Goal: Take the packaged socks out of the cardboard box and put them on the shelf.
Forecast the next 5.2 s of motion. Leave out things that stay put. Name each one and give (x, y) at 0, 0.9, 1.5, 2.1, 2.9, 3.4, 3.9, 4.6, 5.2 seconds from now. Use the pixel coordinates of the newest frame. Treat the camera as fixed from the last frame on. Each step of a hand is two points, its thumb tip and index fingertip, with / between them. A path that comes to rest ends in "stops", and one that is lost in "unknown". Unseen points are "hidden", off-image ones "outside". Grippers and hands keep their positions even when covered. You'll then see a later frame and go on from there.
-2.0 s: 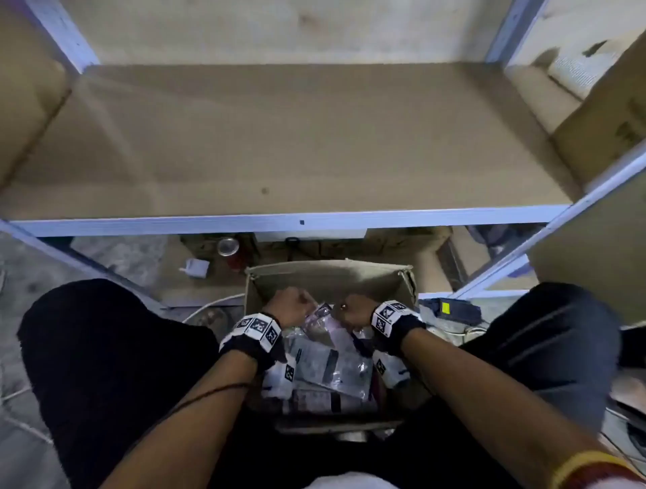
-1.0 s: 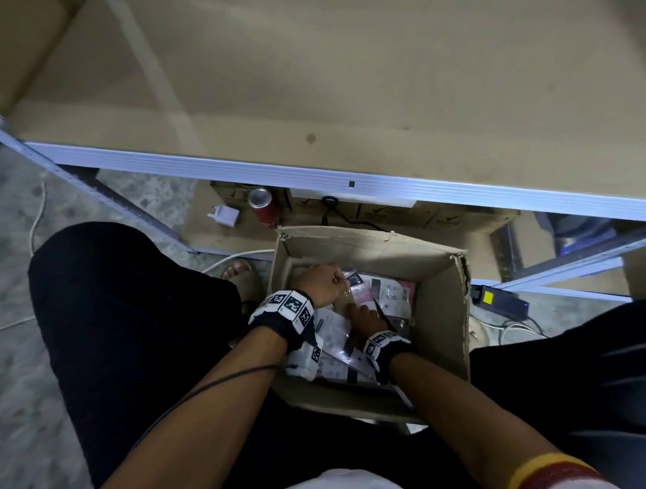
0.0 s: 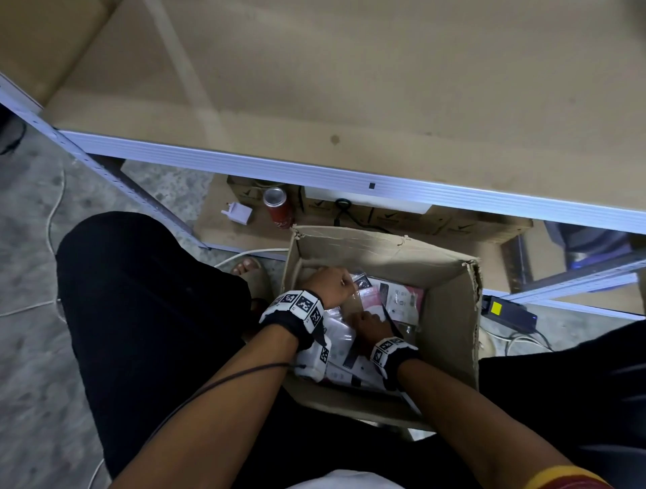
pink-label beige sock pack: (366, 299) (361, 291) (365, 309) (370, 326) (362, 333) (362, 324) (361, 306) (270, 77) (245, 84)
teal and white sock pack: (348, 353) (370, 341) (399, 279) (398, 273) (394, 277) (387, 297) (439, 303) (461, 141) (325, 101)
left hand: (356, 284)/(351, 286) (342, 285)/(338, 288) (374, 319)/(383, 313) (360, 303)/(362, 292) (336, 314)/(340, 294) (341, 296)/(346, 298) (348, 257)/(347, 253) (209, 78)/(215, 69) (226, 97)/(211, 91)
right hand: (358, 341)/(355, 316) (381, 318)/(378, 314) (415, 282)/(407, 257) (414, 280)/(404, 259) (412, 281)/(402, 255) (399, 276)/(393, 264) (446, 256)/(440, 247) (489, 121)/(499, 130) (346, 115)/(351, 107)

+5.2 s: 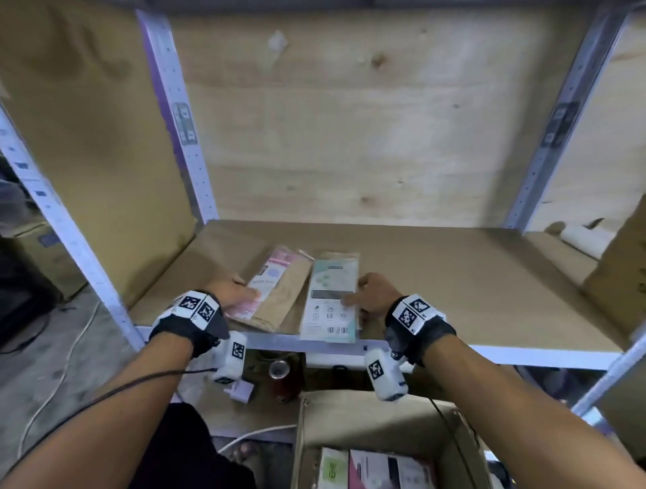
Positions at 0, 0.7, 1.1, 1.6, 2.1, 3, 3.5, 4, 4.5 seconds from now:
pink-label beige sock pack: (273, 287) (240, 251) (235, 246) (234, 258) stops
teal and white sock pack: (331, 297) (280, 255) (276, 250) (279, 258) stops
left hand: (260, 297)/(248, 293) (233, 258)/(222, 255) (229, 245)/(215, 247) (314, 319)/(311, 315) (361, 453)/(362, 463) (341, 480)/(339, 480) (340, 484)/(338, 482) outside outside
right hand: (343, 303)/(346, 298) (293, 258)/(299, 253) (295, 251)/(302, 243) (375, 344)/(375, 344) (414, 478)/(416, 487) outside outside outside outside

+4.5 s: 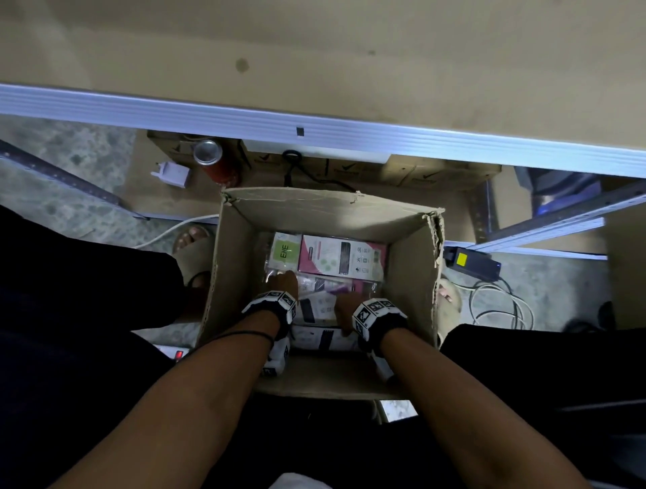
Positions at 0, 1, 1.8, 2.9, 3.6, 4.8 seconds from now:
purple and white sock pack: (321, 289) (336, 286) (334, 289) (336, 264) (330, 198) outside
pink and white sock pack: (324, 338) (324, 333) (324, 332) (326, 316) (376, 310) outside
left hand: (287, 293)/(287, 282) (322, 261)/(325, 259) (326, 271)/(328, 266) (329, 248)/(331, 251) (298, 127)/(341, 140) outside
right hand: (349, 330)/(344, 308) (349, 337)/(345, 314) (347, 336)/(344, 312) (348, 297)/(344, 283) (437, 259)/(433, 241) outside

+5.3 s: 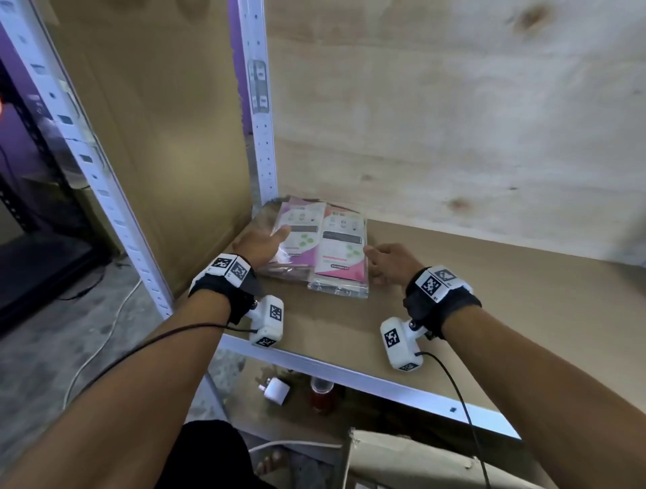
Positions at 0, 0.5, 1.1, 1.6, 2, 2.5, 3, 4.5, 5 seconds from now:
purple and white sock pack: (297, 236) (298, 265) stops
pink and white sock pack: (341, 248) (341, 273) stops
left hand: (288, 227)/(287, 207) (372, 322)/(373, 321) outside outside outside outside outside outside outside
right hand: (363, 246)/(362, 259) (460, 381)/(460, 384) outside outside outside outside outside outside outside

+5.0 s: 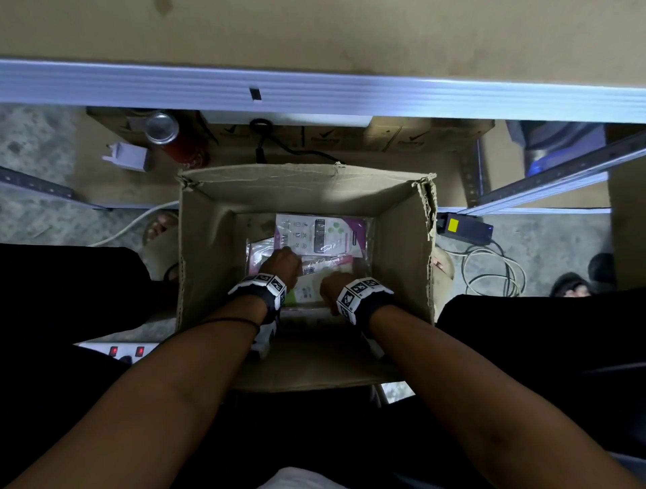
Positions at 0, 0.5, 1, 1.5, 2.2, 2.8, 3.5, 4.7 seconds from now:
green-label cream sock pack: (315, 283) (311, 276) (301, 263) (276, 232) hidden outside outside hidden
green-label cream sock pack: (308, 317) (311, 315) (316, 304) (347, 286) outside outside outside outside
left hand: (291, 274)/(296, 273) (286, 264)/(293, 255) (275, 246)/(285, 257) (219, 163)/(265, 195) unknown
right hand: (339, 297)/(337, 285) (345, 301)/(339, 285) (355, 284)/(344, 266) (404, 228)/(392, 212) outside outside outside (345, 249)/(347, 251)

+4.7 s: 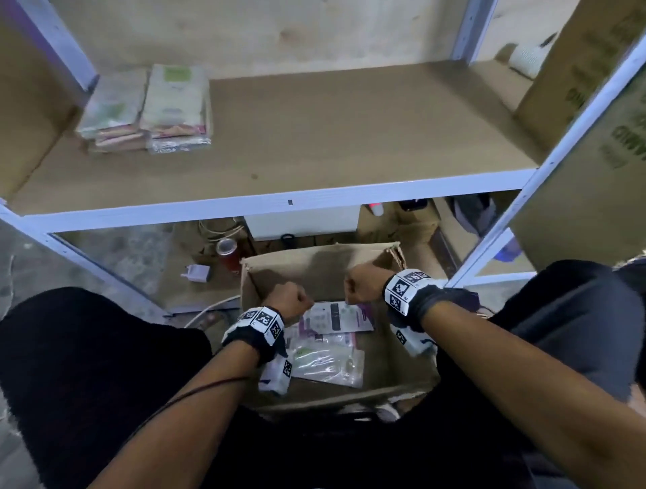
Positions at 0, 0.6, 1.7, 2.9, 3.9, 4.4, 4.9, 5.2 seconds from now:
green-label sock pack in clear wrap: (325, 361) (325, 361) (321, 327) (334, 304) (345, 314) (348, 316) (340, 308) (343, 312)
white sock pack with pink end: hidden hidden hidden (322, 336) (323, 331) (324, 337) (319, 328) (312, 324)
left hand: (312, 300)/(307, 310) (298, 310)/(296, 320) (292, 303)/(296, 312) (316, 338)/(310, 332) (307, 320)/(304, 315) (311, 324)/(307, 310) (301, 328)/(290, 304) (299, 324)/(291, 311)
right hand: (350, 295)/(352, 299) (332, 330)/(336, 326) (337, 306)/(332, 300) (350, 307)/(347, 302) (362, 321)/(357, 310) (363, 322)/(362, 316) (350, 320)/(356, 314) (352, 309)/(357, 298)

